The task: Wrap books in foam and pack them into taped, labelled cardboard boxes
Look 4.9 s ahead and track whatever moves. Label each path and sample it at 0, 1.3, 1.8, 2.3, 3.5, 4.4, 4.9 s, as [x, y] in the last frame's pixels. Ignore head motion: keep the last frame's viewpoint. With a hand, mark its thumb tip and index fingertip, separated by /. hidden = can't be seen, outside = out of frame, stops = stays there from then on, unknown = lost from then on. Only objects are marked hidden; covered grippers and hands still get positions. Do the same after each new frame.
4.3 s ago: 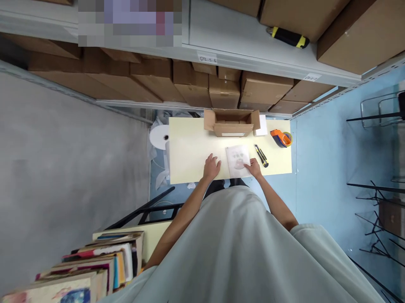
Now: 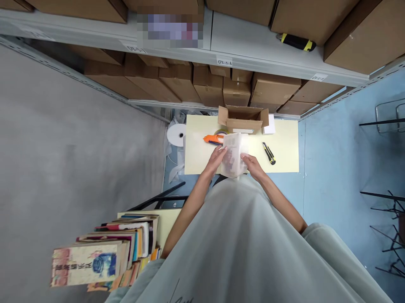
foam-wrapped book: [233, 155] [193, 150] [184, 128] [189, 125] [282, 138] [267, 140] [256, 142]
small cardboard box: [243, 119] [243, 119] [243, 119] [243, 119] [243, 118] [255, 147] [255, 147]
left hand: [228, 147]/[226, 147] [188, 156]/[193, 154] [177, 139]/[177, 133] [182, 133]/[180, 126] [238, 127]/[243, 124] [245, 158]/[253, 155] [246, 160]/[254, 156]
right hand: [240, 155]/[237, 160] [198, 147]/[202, 147] [195, 133]/[198, 132] unknown

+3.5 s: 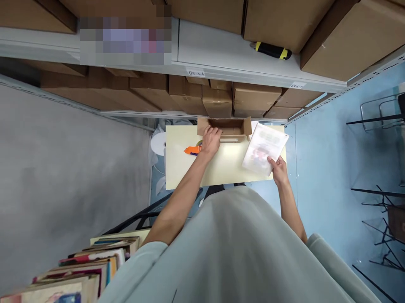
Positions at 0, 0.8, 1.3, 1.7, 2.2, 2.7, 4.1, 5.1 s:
foam-wrapped book: [265, 150] [248, 153] [238, 155] [236, 155] [237, 155] stops
small cardboard box: [225, 129] [240, 157] [240, 157] [242, 159] [241, 159] [242, 156] stops
left hand: [220, 139]/[225, 135] [229, 170]/[239, 166] [231, 171]/[240, 167] [235, 173]/[242, 169] [230, 171]/[241, 167] [231, 171]/[241, 167] [229, 164]/[229, 154] [233, 163]/[237, 153]
right hand: [268, 156]/[267, 153] [265, 158]/[257, 154] [253, 161]/[247, 157] [249, 158]/[244, 156] [249, 158]/[245, 156] [247, 152]/[244, 150] [251, 159]/[246, 152] [246, 154]/[242, 150]

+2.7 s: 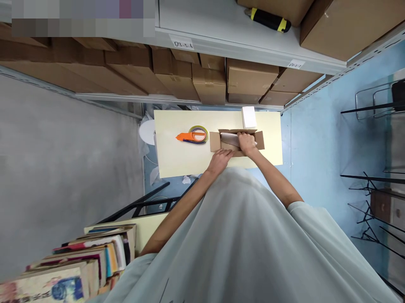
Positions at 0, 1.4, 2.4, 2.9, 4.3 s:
foam-wrapped book: [232, 140] [235, 141] [234, 140] [239, 142] hidden
left hand: [226, 157]/[237, 154] [224, 151]/[224, 140] [228, 150]/[232, 139] [234, 157]/[233, 145] [226, 147]/[229, 143]
right hand: [242, 139]/[239, 137] [246, 145]/[241, 139] [241, 141]/[237, 136] [251, 144]/[247, 144] [249, 144]/[249, 145]

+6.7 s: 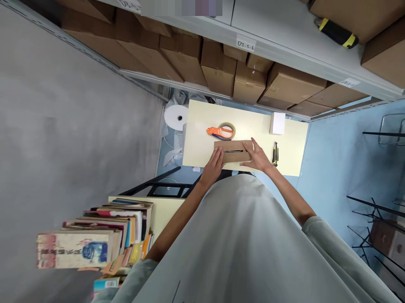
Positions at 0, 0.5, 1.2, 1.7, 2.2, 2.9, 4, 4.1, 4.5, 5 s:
orange and blue tape dispenser: [221, 131] [221, 131] [239, 130] [237, 154] [237, 157] [234, 151] [233, 156] [233, 158] [228, 159] [227, 156]
left hand: [225, 163]/[224, 149] [224, 163]/[225, 150] [223, 161]/[226, 150] [222, 158]/[225, 150] [222, 160]/[224, 148] [218, 155]/[224, 150] [218, 157]/[221, 159] [218, 157]/[219, 159] [211, 158]/[210, 161] [196, 156]/[196, 161]
right hand: [241, 160]/[242, 141] [218, 141]/[222, 135] [238, 137]/[249, 137] [234, 163]/[247, 159] [237, 169]/[246, 163] [235, 159]/[241, 155] [234, 164]/[242, 159] [233, 165]/[241, 159] [229, 166]/[239, 161] [227, 163]/[238, 159]

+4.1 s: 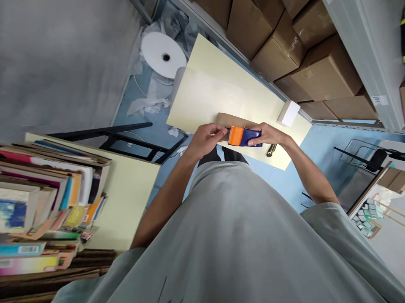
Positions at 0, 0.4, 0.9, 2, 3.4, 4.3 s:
orange and blue tape dispenser: [245, 137] [240, 136] [239, 133] [236, 128] [279, 139] [292, 141]
small cardboard box: [236, 128] [236, 128] [236, 128] [236, 128] [245, 131] [251, 134]
left hand: [231, 130]/[228, 134] [222, 129]/[218, 133] [201, 120]/[197, 126] [217, 124]/[215, 120] [230, 140]/[241, 118] [254, 151]/[263, 126]
right hand: [248, 146]/[253, 142] [244, 145]/[250, 142] [242, 142]/[251, 141] [236, 136]/[247, 139] [273, 144]/[285, 147] [283, 145]/[290, 144]

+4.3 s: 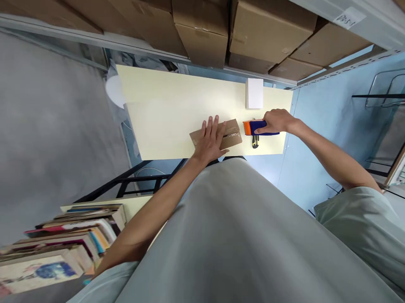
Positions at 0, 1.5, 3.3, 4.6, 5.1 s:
left hand: [229, 152]/[225, 122] [228, 152]/[232, 131] [202, 135]/[193, 129] [203, 145]/[198, 135] [204, 146]/[199, 133]

